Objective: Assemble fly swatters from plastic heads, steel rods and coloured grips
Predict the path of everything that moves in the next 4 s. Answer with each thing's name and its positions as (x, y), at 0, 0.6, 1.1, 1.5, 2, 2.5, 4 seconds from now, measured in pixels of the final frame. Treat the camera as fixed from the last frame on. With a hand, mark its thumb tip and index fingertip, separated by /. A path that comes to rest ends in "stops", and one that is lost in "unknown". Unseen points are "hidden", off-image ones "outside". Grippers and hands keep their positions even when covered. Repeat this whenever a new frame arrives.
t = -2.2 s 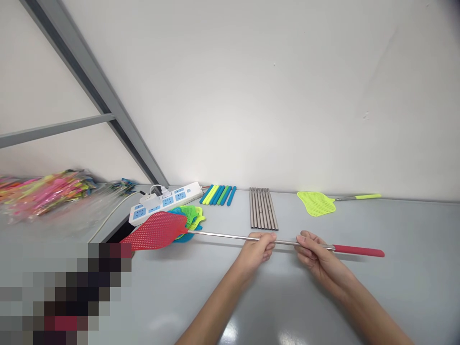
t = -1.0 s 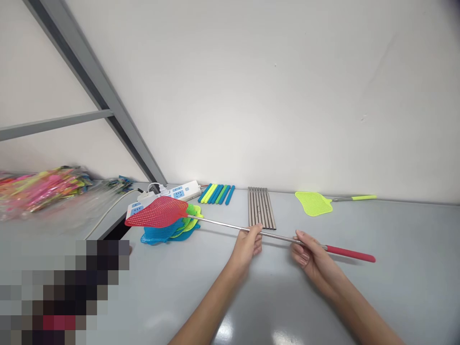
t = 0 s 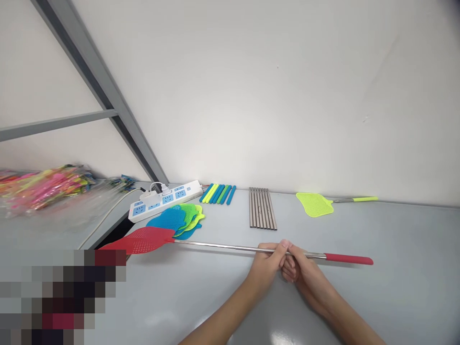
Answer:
red telescopic fly swatter: (237, 247) (241, 252) (236, 246) (227, 244) (231, 243) (235, 241) (229, 237)
left hand: (288, 239)/(285, 266) (289, 244)/(281, 261) (288, 241)/(274, 257) (281, 240)/(270, 256) (282, 241)/(270, 258) (279, 241)/(265, 252) (278, 234)/(265, 252)
right hand: (289, 242)/(296, 267) (289, 242)/(305, 262) (295, 239)/(315, 260) (295, 237)/(306, 266) (294, 241)/(308, 268) (296, 241)/(311, 268) (296, 238)/(303, 260)

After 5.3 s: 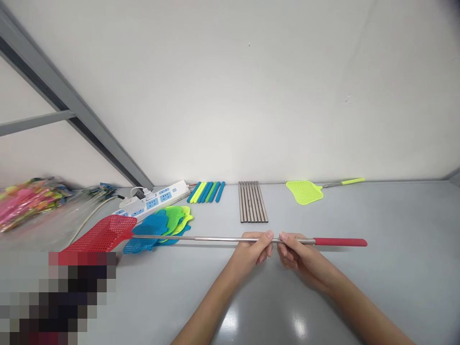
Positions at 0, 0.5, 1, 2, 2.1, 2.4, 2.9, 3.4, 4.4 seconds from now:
red telescopic fly swatter: (214, 239) (210, 244) (212, 239) (206, 245) (198, 246) (200, 247) (201, 240) (204, 233) (198, 232)
left hand: (271, 231)/(269, 258) (279, 238)/(276, 260) (276, 239)/(266, 254) (278, 240)/(271, 261) (277, 239)/(265, 262) (274, 237)/(259, 259) (266, 231)/(251, 250) (255, 224)/(240, 243) (260, 221)/(254, 246)
right hand: (283, 232)/(291, 259) (282, 234)/(286, 260) (281, 236)/(290, 260) (278, 240)/(291, 263) (278, 240)/(295, 261) (281, 238)/(297, 257) (288, 232)/(305, 250) (297, 227)/(314, 244) (293, 225)/(308, 244)

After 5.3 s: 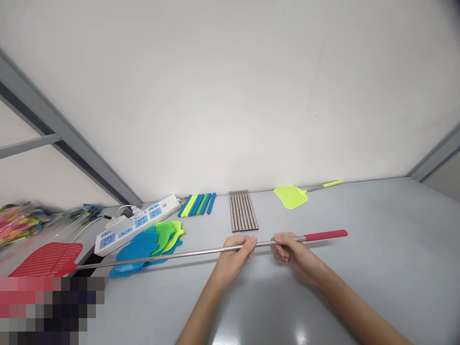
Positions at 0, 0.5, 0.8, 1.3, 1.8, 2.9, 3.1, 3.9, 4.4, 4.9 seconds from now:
red telescopic fly swatter: (183, 255) (184, 251) (185, 249) (192, 250) (191, 247) (185, 246) (184, 245) (183, 243) (184, 252) (212, 250)
left hand: (256, 237)/(249, 259) (254, 236)/(239, 255) (250, 235)/(235, 256) (249, 236)/(236, 255) (250, 236)/(237, 255) (240, 231)/(226, 250) (240, 231)/(227, 249) (233, 229)/(219, 248) (242, 231)/(235, 257) (252, 235)/(261, 254)
right hand: (275, 236)/(288, 256) (275, 238)/(291, 256) (275, 237)/(292, 256) (277, 236)/(293, 256) (278, 235)/(292, 257) (287, 228)/(302, 247) (287, 227)/(301, 246) (292, 224)/(304, 242) (290, 221)/(299, 244) (272, 239)/(269, 250)

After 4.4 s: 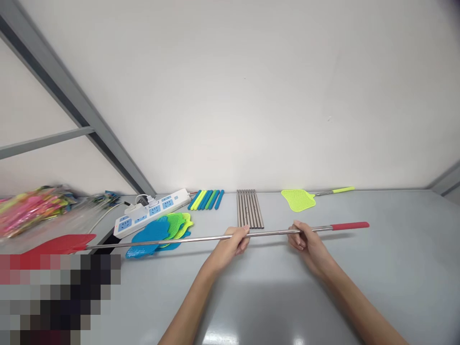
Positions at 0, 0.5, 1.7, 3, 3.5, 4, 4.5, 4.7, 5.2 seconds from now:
red telescopic fly swatter: (193, 240) (219, 240) (296, 232) (318, 236) (322, 238) (324, 235) (326, 236) stops
left hand: (247, 226)/(239, 249) (257, 231)/(264, 249) (211, 218)/(228, 225) (241, 232)/(245, 240) (244, 235)/(244, 241) (245, 236)/(244, 241) (246, 238)/(245, 244) stops
right hand: (295, 221)/(303, 244) (276, 236)/(272, 246) (297, 219)/(295, 234) (295, 221)/(294, 237) (293, 223)/(296, 247) (292, 223)/(302, 246) (290, 226)/(303, 252) (288, 227)/(299, 252) (285, 229)/(295, 255)

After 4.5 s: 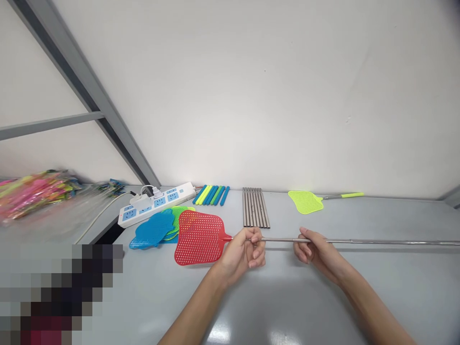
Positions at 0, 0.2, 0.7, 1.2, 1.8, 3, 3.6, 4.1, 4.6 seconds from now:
red telescopic fly swatter: (341, 241) (339, 242) (341, 244) (342, 245) (339, 247) (342, 255) (342, 249) (348, 248) (353, 247)
left hand: (255, 237)/(254, 243) (255, 236)/(253, 243) (257, 237)/(253, 244) (260, 240)/(257, 246) (263, 241)/(261, 248) (270, 248)/(269, 253) (268, 242)/(278, 248) (265, 233)/(277, 240) (250, 224)/(262, 232)
right hand: (301, 228)/(314, 255) (299, 228)/(310, 255) (295, 230)/(305, 258) (294, 230)/(303, 259) (292, 233)/(299, 262) (285, 240)/(285, 268) (286, 236)/(285, 264) (291, 233)/(289, 257) (299, 225)/(293, 251)

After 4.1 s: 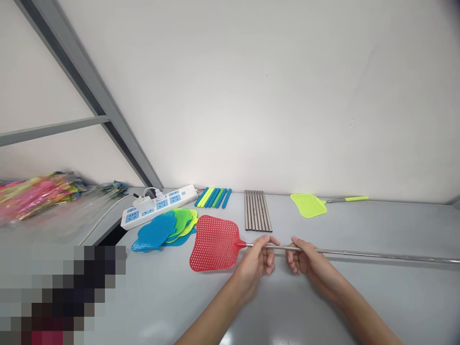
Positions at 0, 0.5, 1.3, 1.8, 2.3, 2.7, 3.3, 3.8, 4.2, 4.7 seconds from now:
red telescopic fly swatter: (354, 254) (359, 254) (354, 259) (354, 259) (358, 255) (362, 254) (364, 260) (365, 261) (368, 263) (369, 261)
left hand: (268, 237)/(280, 244) (253, 228)/(264, 236) (244, 225)/(254, 238) (241, 227)/(254, 239) (244, 236)/(258, 251) (247, 239)/(262, 255) (249, 242)/(266, 260) (252, 243)/(269, 262) (253, 245)/(270, 262) (256, 246)/(275, 265)
right hand: (294, 237)/(292, 262) (302, 230)/(296, 256) (298, 233)/(292, 258) (298, 233)/(290, 256) (301, 234)/(302, 266) (300, 235)/(298, 268) (294, 238)/(291, 270) (293, 238)/(288, 271) stops

